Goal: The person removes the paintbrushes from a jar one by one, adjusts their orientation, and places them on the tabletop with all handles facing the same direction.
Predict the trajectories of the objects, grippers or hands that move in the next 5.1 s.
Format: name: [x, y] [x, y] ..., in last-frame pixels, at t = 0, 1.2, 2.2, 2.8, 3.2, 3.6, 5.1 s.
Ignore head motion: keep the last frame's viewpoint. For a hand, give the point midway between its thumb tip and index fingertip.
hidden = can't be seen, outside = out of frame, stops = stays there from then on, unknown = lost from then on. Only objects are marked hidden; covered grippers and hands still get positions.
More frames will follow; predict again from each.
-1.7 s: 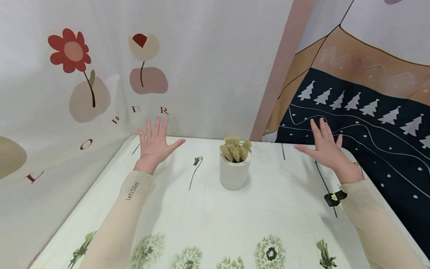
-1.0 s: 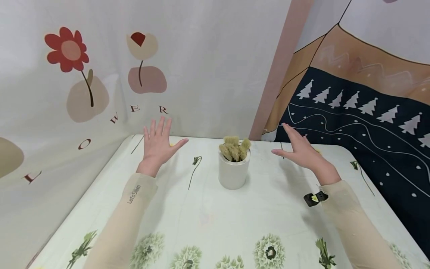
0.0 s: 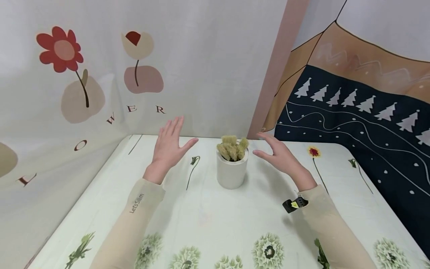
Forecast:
left hand: [184, 127] [196, 136] [209, 144] [215, 148] [216, 150] [216, 151] [210, 141]
right hand: [250, 142] [236, 150] stops

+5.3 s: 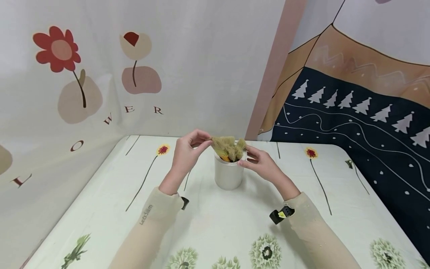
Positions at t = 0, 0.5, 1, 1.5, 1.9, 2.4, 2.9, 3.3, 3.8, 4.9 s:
orange-handled paintbrush: [222, 152] [216, 148] [202, 141] [187, 133] [179, 129] [175, 129] [175, 133] [174, 137] [176, 144] [179, 150]
left hand: [206, 140] [194, 133] [174, 126] [152, 121] [144, 119] [143, 122] [144, 128] [146, 134] [148, 142] [150, 155]

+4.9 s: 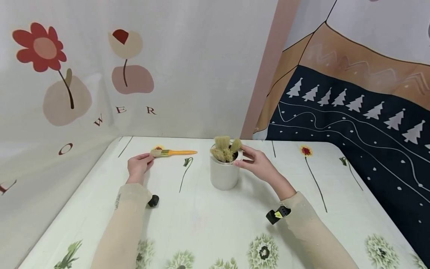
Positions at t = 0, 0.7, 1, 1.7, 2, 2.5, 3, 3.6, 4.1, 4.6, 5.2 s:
left hand: [144, 156] [137, 150] [138, 149] [145, 147] [148, 146] [154, 145] [163, 143] [178, 144] [191, 145] [203, 148] [210, 152]

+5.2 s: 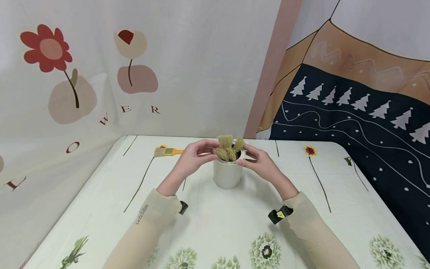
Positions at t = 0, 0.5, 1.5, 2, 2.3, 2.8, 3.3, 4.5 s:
orange-handled paintbrush: [221, 153] [223, 154] [221, 152] [216, 149] [209, 145] [198, 138] [188, 134] [172, 137]
left hand: [213, 151] [215, 154] [206, 143] [192, 135] [180, 130] [166, 127] [154, 125] [138, 130]

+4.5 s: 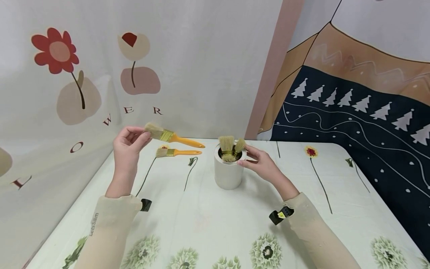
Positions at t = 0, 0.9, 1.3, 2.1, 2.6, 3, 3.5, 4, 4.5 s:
orange-handled paintbrush: [174, 137] [171, 141] [172, 146] [177, 152] [177, 156] [178, 157] [178, 157] [182, 158] [182, 158]
left hand: [140, 131] [139, 138] [140, 141] [146, 150] [148, 157] [148, 159] [148, 160] [142, 155] [144, 151]

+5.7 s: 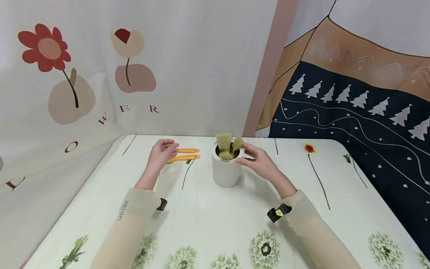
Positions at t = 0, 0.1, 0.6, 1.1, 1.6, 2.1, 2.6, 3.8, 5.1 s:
orange-handled paintbrush: [226, 155] [226, 155] [226, 155] [226, 155] [226, 155] [226, 155] [226, 156] [224, 153] [189, 143]
left hand: [168, 142] [171, 142] [184, 143] [197, 144] [210, 148] [218, 152] [223, 158] [219, 152] [160, 136]

